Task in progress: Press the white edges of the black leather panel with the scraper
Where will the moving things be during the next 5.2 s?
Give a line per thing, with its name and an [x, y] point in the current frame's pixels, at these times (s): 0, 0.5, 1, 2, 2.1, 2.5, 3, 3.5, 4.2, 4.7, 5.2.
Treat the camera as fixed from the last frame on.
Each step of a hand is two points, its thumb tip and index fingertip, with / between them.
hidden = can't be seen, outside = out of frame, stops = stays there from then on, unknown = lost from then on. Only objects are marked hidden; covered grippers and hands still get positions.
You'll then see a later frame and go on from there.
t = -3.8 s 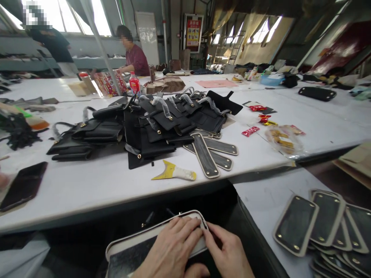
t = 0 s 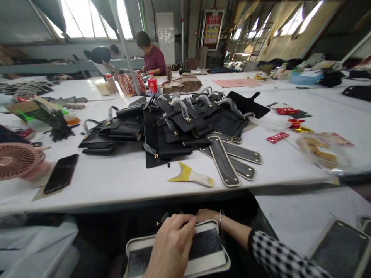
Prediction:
black leather bag panel with white edges: [176, 250] [175, 255] [177, 255] [187, 254] [189, 253] [178, 255] [170, 268] [174, 257] [174, 258] [170, 257] [164, 263]
left hand: [191, 229]/[199, 222] [191, 232]/[201, 226] [192, 236]/[202, 232] unknown

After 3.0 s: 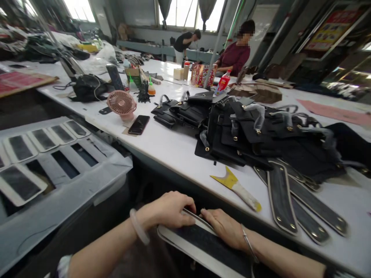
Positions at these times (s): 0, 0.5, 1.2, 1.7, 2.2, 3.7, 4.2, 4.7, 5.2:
black leather bag panel with white edges: [202, 243] [196, 238] [194, 238] [192, 235] [189, 235] [207, 240] [200, 237] [207, 236] [208, 241]
left hand: [193, 220]/[196, 213] [183, 202]/[182, 208] [183, 193]/[184, 194] [184, 192]/[184, 193] [182, 197]/[181, 201] [201, 219]/[204, 206] [235, 270]/[232, 277] [234, 266]/[228, 272] [237, 269]/[232, 271]
right hand: [201, 209]/[203, 230] [196, 208]/[191, 227] [182, 206]/[177, 202] [173, 201]/[170, 200] [169, 204]/[164, 199] [232, 209]/[224, 203] [234, 247]/[216, 242] unknown

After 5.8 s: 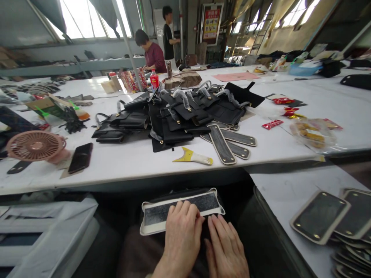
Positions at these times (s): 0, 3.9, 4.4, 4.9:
left hand: [197, 216]/[200, 222] [248, 217]/[230, 220] [244, 219]/[246, 219] unknown

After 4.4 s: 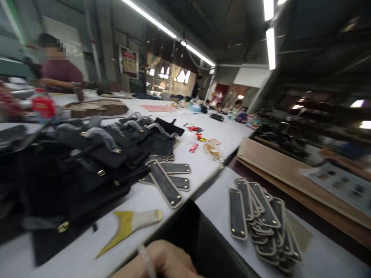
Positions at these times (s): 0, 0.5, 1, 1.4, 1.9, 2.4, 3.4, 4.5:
yellow scraper with taped handle: [131, 224] [131, 224] [195, 203] outside outside outside hidden hidden

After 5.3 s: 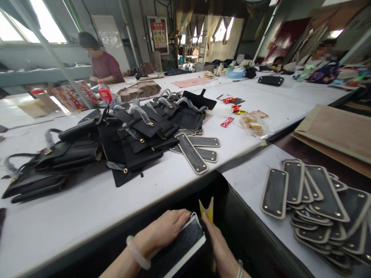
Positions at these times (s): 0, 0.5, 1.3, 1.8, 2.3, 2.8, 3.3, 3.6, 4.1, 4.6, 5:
black leather bag panel with white edges: [176, 252] [177, 250] [166, 262] [165, 253] [166, 255] [165, 257] [158, 268] outside outside [143, 276] outside
yellow scraper with taped handle: [209, 222] [212, 223] [219, 225] [204, 206] [205, 209] [207, 215] [206, 224] [200, 220] [157, 237] [123, 255] [116, 261]
left hand: [191, 214]/[193, 228] [190, 215]/[193, 229] [187, 219]/[190, 207] [187, 216]/[192, 197] [187, 216]/[194, 212] [187, 217]/[193, 218] [189, 225]/[193, 223] [95, 277]/[115, 248] outside/[113, 274] outside outside

